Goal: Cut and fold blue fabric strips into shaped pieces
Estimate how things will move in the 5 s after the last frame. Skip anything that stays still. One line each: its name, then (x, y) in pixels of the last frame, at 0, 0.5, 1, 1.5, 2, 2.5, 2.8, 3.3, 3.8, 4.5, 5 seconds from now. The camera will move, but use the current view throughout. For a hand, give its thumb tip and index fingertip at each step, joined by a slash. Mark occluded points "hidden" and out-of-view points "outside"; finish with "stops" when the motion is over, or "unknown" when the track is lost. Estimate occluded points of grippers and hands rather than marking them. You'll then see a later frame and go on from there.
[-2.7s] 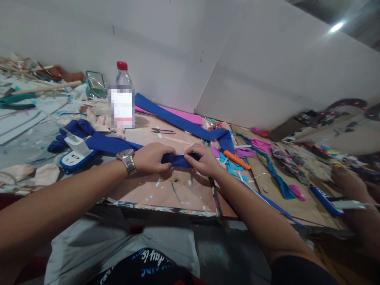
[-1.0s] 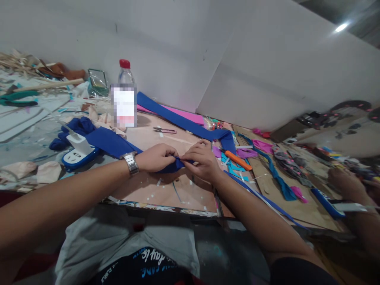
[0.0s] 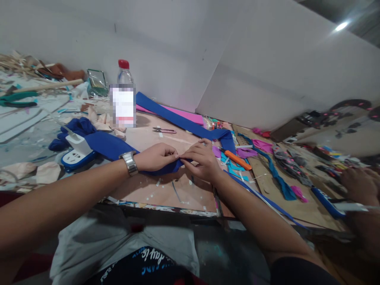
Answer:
left hand: (181, 156)/(174, 165) (178, 159)/(175, 163) (178, 159)/(175, 162) (176, 157)/(175, 159) (175, 154)/(175, 159) (177, 161)/(176, 163) (180, 159)/(178, 163) (180, 160)/(177, 164) (177, 159)/(175, 163) (171, 159)/(175, 164) (175, 157)/(172, 164)

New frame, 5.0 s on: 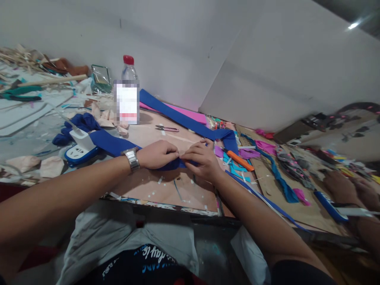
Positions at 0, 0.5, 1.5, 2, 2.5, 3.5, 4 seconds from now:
left hand: (177, 155)/(174, 162) (179, 157)/(177, 161) (180, 157)/(177, 159) (177, 156)/(176, 154) (171, 151)/(173, 150) (178, 160)/(176, 164) (178, 160)/(175, 164)
right hand: (184, 159)/(180, 160) (183, 156)/(182, 157) (184, 158)/(184, 158) (188, 156)/(187, 158) (188, 157)/(188, 159) (181, 160)/(180, 161) (181, 159)/(180, 159)

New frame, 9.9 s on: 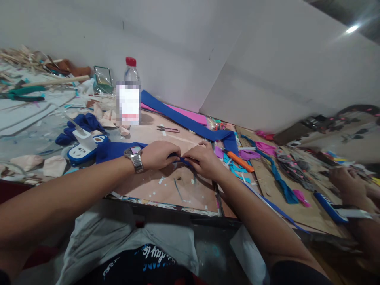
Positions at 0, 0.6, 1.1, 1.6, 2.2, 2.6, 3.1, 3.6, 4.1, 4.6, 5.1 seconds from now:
long blue fabric strip: (181, 160) (179, 162) (179, 164) (181, 164) (180, 162) (180, 165) stops
left hand: (179, 158)/(178, 159) (179, 161)/(179, 161) (182, 160)/(178, 162) (179, 160)/(178, 161) (178, 157)/(177, 157) (182, 160)/(181, 161) (181, 158)/(181, 160) (181, 160)/(177, 166) stops

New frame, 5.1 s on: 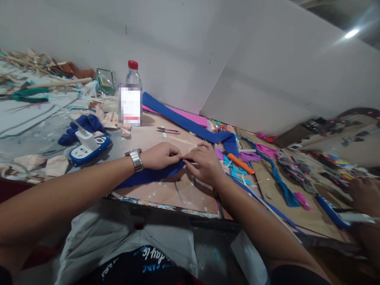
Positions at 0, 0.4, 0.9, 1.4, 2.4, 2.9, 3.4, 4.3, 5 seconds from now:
left hand: (183, 157)/(177, 165) (181, 160)/(176, 164) (181, 163)/(178, 166) (180, 160)/(177, 163) (181, 162)/(173, 168) (177, 160)/(177, 167) (180, 161)/(176, 166) (180, 162)/(176, 164) (180, 164)/(172, 169)

